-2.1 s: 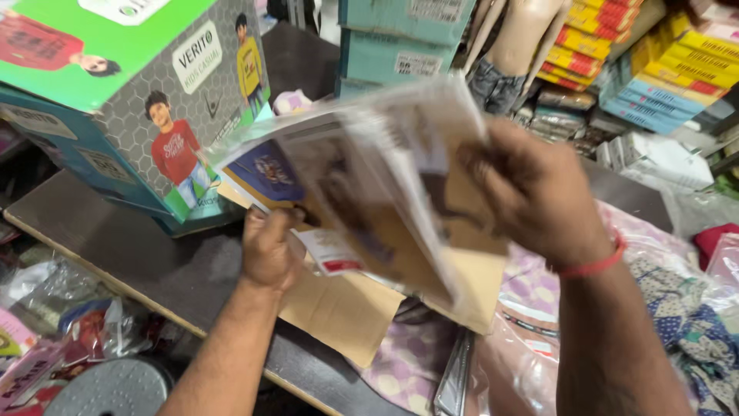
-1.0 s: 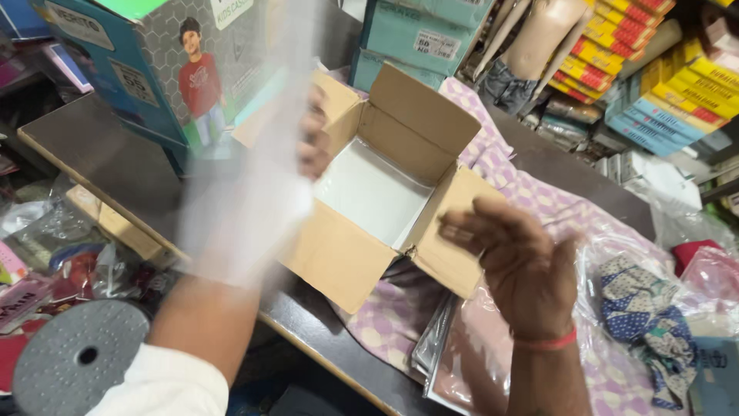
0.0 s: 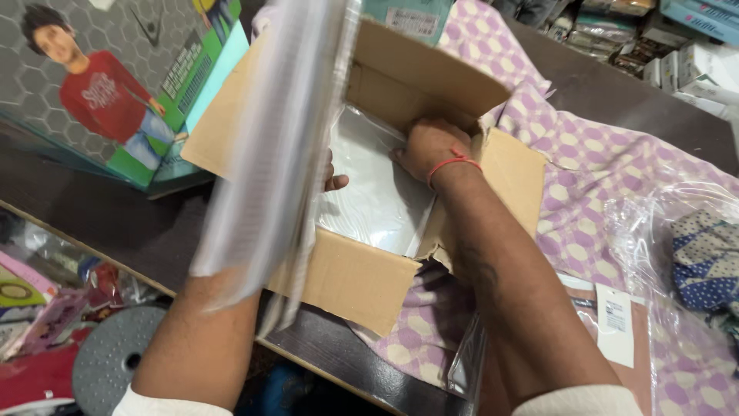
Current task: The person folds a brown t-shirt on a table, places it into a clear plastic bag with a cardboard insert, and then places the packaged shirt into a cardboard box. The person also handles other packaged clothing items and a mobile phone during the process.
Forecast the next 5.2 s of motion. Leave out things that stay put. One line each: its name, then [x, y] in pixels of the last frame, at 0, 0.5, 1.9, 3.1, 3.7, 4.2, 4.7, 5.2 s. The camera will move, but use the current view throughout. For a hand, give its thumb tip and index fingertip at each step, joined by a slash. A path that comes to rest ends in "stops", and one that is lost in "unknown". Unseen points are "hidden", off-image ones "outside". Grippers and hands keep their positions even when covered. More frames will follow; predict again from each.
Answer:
stack of packaged garments with photo inserts: [277, 162] [361, 174] [384, 201] [423, 226] stops
brown t-shirt in plastic bag: [583, 352] [583, 352] [583, 352] [583, 352] [583, 352] [576, 382] [581, 384] [427, 113]
green and blue patterned rag: [704, 266] [704, 266] [704, 266] [588, 364] [598, 338] [620, 379] [606, 405] outside
left hand: [321, 124]/[344, 145] [330, 106]/[301, 98] [352, 144]/[352, 128] outside/[542, 402] outside/[533, 398] [566, 350]/[544, 309] [606, 371]/[588, 290] [495, 135]/[472, 75]
right hand: [388, 157]/[414, 148] [455, 179]/[449, 150] [393, 232]/[398, 192] [537, 357]/[551, 320] [546, 320]/[552, 283] [564, 415]/[598, 389] outside outside

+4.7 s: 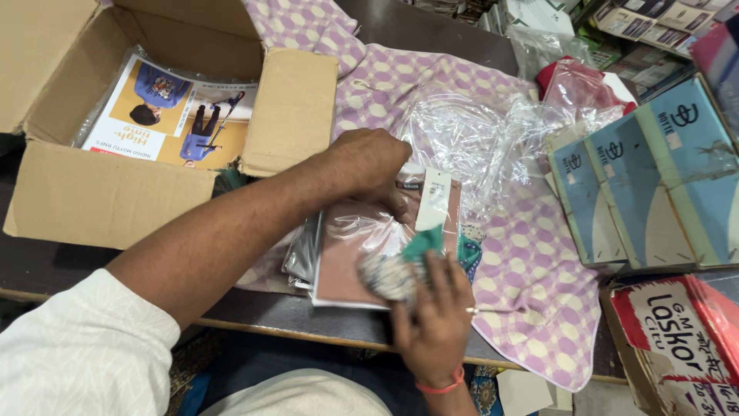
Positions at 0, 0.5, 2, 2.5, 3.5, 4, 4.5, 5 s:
brown t-shirt in plastic bag: [379, 240] [134, 8] [206, 119] [177, 106] stops
grey t-shirt in plastic bag: hidden [366, 233] [366, 233] [404, 237] [375, 240] [393, 244] [352, 242] [339, 242]
green and blue patterned rag: [418, 260] [489, 268] [465, 252] [333, 241] [459, 231] [506, 280] [442, 252] [398, 202]
left hand: [402, 228]/[385, 173] [227, 33]/outside [231, 80]/[197, 30] [368, 320]/[387, 292] [384, 311]/[375, 276] [401, 236]/[410, 193] [339, 293]/[352, 279] [335, 290]/[354, 273]
right hand: [415, 295]/[435, 273] [500, 265]/[527, 242] [457, 270]/[479, 242] [388, 250]/[369, 226] [459, 255]/[466, 242] [530, 286]/[524, 274] [459, 269]/[458, 251] [400, 211]/[414, 193]

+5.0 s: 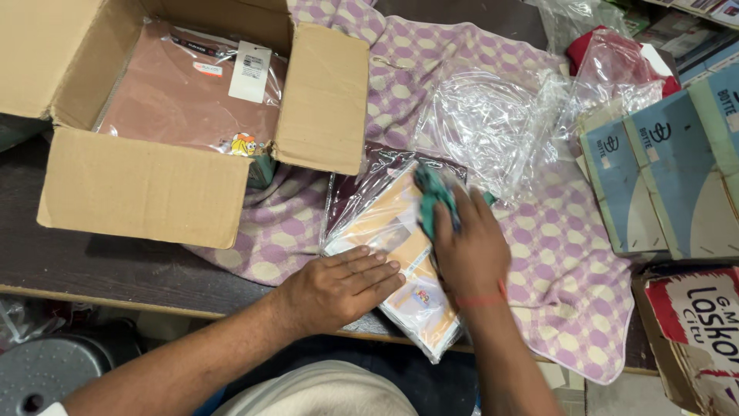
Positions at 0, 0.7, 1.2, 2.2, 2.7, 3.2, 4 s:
grey t-shirt in plastic bag: [398, 257] outside [202, 80] [178, 46] stops
maroon t-shirt in plastic bag: [367, 187] [367, 187] [367, 187] [367, 187] [381, 209] [399, 221] [398, 202]
green and blue patterned rag: [441, 199] [495, 265] [478, 256] [514, 244] [430, 175] [357, 155] [359, 216]
left hand: [376, 294]/[396, 277] outside [213, 18]/[198, 19] [340, 155]/[333, 137] [342, 228]/[340, 187] [351, 284]/[366, 260] [359, 287]/[351, 254]
right hand: [440, 207]/[454, 186] [506, 273]/[505, 264] [490, 262]/[497, 250] [525, 244]/[535, 229] [418, 200]/[423, 177] [354, 202]/[348, 177] [371, 245]/[375, 203]

